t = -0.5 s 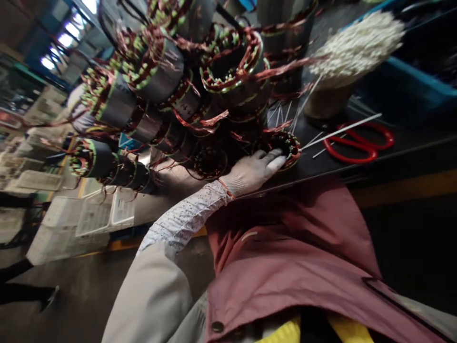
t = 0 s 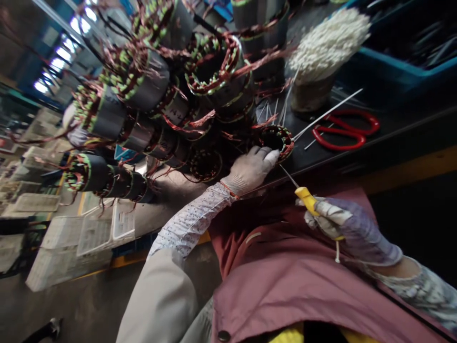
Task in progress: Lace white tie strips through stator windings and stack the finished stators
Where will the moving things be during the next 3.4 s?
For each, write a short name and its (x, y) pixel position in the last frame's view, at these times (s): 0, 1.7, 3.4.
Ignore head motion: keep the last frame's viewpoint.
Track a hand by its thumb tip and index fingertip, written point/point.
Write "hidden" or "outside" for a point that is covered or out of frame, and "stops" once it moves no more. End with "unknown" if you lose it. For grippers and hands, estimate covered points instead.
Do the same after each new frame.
white tie strip: (328, 114) (318, 118) (323, 117)
left hand: (270, 164)/(278, 151) (270, 170)/(281, 156) (266, 156)/(269, 141)

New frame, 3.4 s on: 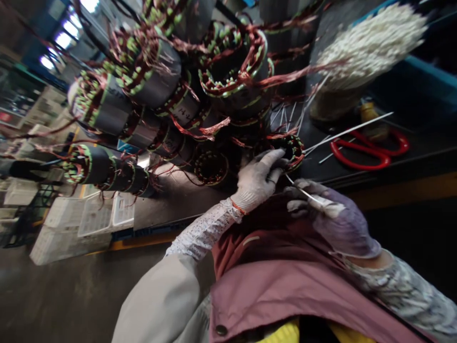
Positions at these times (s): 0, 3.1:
red-handled scissors: (366, 148) (357, 170)
copper-wound stator: (283, 154) (279, 167)
white tie strip: (348, 131) (344, 148)
white tie strip: (307, 194) (318, 197)
left hand: (277, 166)/(282, 150) (273, 188)/(278, 177)
right hand: (301, 193)/(288, 183) (350, 169)/(356, 149)

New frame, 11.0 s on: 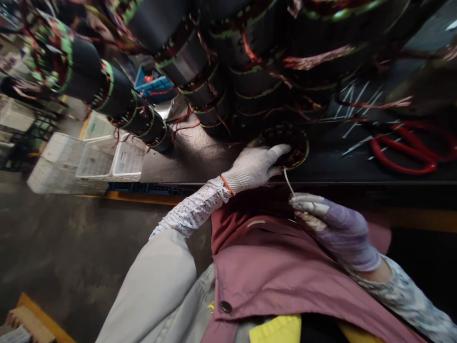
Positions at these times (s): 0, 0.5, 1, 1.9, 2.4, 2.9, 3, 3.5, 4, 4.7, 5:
copper-wound stator: (285, 147) (285, 148) (285, 146) (284, 149) (291, 151) (291, 146) (284, 139) (287, 153) (301, 150) (306, 146) (307, 146)
white tie strip: (289, 183) (292, 185) (288, 174) (295, 162) (304, 178) (319, 186) (314, 187) (336, 184) (392, 154) (401, 141) (400, 140)
left hand: (279, 168)/(287, 147) (280, 169)/(288, 148) (283, 161)/(286, 146) (285, 165)/(293, 161) (283, 174)/(291, 151) (270, 161)/(272, 162) (267, 153)/(266, 157) (273, 166)/(284, 162) (285, 168)/(299, 161) (295, 168)/(310, 151) (297, 167)/(310, 151)
right hand: (302, 216)/(295, 210) (297, 207)/(293, 202) (290, 184)/(292, 185) (291, 165)/(296, 166) (321, 157)/(335, 177) (283, 171)/(282, 157) (291, 167)/(283, 158) outside unknown

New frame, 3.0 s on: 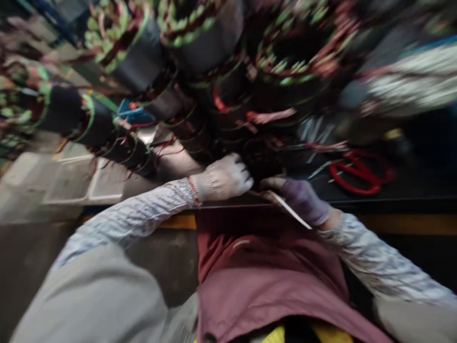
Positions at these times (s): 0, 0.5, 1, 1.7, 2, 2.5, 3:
copper-wound stator: (261, 166) (266, 177) (277, 175) (281, 170) (282, 171) (282, 170) (281, 175)
white tie strip: (291, 211) (310, 207) (348, 180) (353, 169) stops
white tie strip: hidden hidden hidden (298, 215) (292, 212) (297, 216) (286, 187)
left hand: (247, 179)/(247, 181) (255, 190)/(264, 185) (265, 192)/(277, 185) (274, 191)/(286, 175) (275, 190)/(286, 175) (275, 191)/(286, 176) (271, 189)/(281, 166)
right hand: (269, 191)/(262, 183) (436, 86)/(446, 83) unknown

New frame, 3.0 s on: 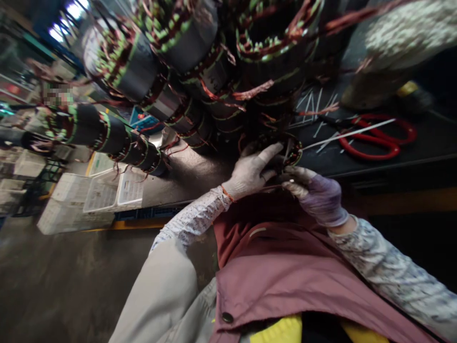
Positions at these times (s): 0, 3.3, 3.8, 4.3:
copper-wound stator: (281, 154) (282, 150) (288, 147) (288, 150)
white tie strip: (348, 133) (320, 104) (325, 92) (323, 93)
white tie strip: (286, 164) (355, 125) (366, 118) (361, 120)
white tie strip: hidden hidden (296, 188) (290, 155)
left hand: (273, 169)/(280, 145) (269, 169)/(282, 161) (278, 170)/(287, 161) (283, 165)/(288, 143)

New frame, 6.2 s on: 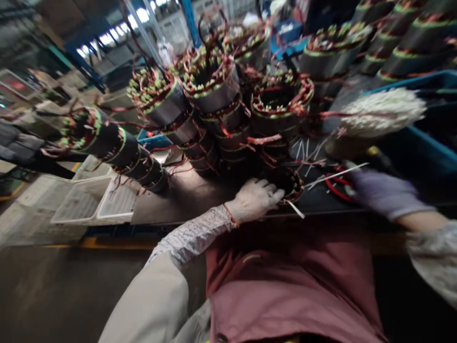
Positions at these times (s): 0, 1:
copper-wound stator: (284, 185) (267, 194)
white tie strip: (337, 174) (319, 184)
left hand: (275, 208)/(278, 195) (263, 213)/(266, 201)

